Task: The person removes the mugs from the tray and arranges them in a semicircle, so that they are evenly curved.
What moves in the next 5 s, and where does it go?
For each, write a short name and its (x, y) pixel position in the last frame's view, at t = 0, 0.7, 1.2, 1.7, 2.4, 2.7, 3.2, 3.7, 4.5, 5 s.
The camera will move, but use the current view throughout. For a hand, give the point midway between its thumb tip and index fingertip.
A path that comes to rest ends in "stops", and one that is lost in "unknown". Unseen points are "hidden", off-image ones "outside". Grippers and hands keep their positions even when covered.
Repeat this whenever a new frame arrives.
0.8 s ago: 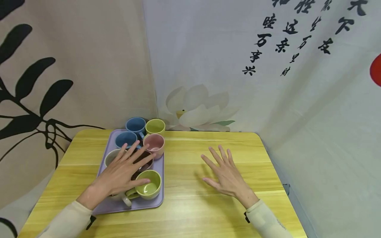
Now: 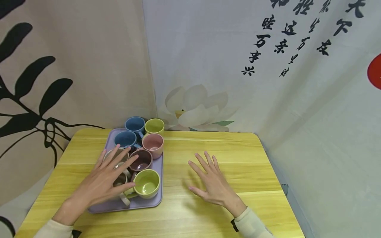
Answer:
left hand: (132, 170) (96, 166) (87, 172) (90, 174) (93, 170) stops
right hand: (185, 174) (173, 183) (165, 192) (156, 203) (144, 214) (141, 216) (137, 214) (129, 212) (122, 206) (133, 210)

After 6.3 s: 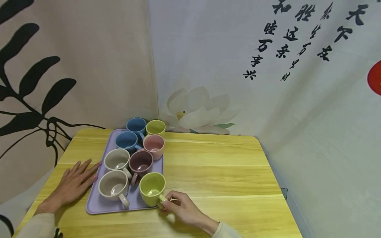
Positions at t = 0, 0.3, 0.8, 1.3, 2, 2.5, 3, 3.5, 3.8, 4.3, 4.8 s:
yellow-green mug: (152, 188) (159, 188) (186, 171) (209, 162) (242, 161) (261, 167) (274, 176) (276, 181) stops
right hand: (160, 204) (168, 203) (189, 189) (206, 178) (231, 172) (247, 176) (256, 182) (258, 184) (258, 183) (263, 183) (240, 170)

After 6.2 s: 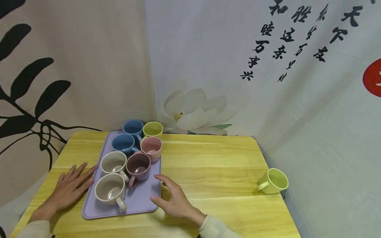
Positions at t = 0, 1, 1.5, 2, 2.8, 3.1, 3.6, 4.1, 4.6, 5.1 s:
dark purple mug: (138, 167) (138, 167) (139, 167) (140, 168) (144, 170) (155, 165) (174, 158) (191, 154) (206, 153) (219, 154)
right hand: (150, 186) (129, 191) (127, 190) (137, 188) (146, 191) (154, 186) (170, 178) (185, 172) (199, 169) (209, 168)

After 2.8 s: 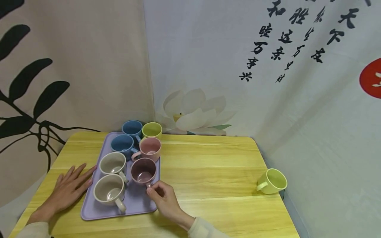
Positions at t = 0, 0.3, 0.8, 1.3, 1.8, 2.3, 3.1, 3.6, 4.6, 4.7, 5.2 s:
dark purple mug: (143, 171) (154, 166) (173, 159) (191, 155) (206, 154) (218, 155) (233, 159) (239, 161) (256, 161) stops
right hand: (145, 192) (154, 186) (169, 178) (184, 172) (198, 169) (209, 169) (221, 170) (226, 171) (243, 169) stops

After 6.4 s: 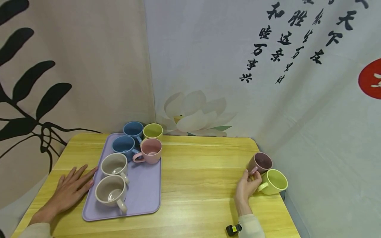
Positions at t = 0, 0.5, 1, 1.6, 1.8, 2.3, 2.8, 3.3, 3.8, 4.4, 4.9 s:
right hand: (248, 170) (243, 169) (210, 163) (178, 165) (167, 167) (144, 170) (134, 167) (128, 166) (130, 167) (144, 167) (149, 166)

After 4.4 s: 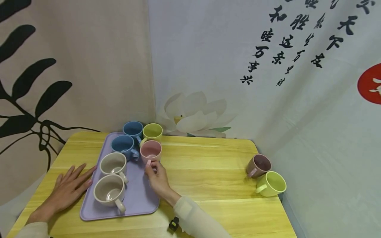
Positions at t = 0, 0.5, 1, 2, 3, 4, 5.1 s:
pink mug: (151, 152) (151, 151) (171, 144) (206, 146) (224, 152) (236, 152) (243, 153)
right hand: (143, 167) (149, 166) (167, 161) (200, 158) (216, 160) (229, 160) (237, 160)

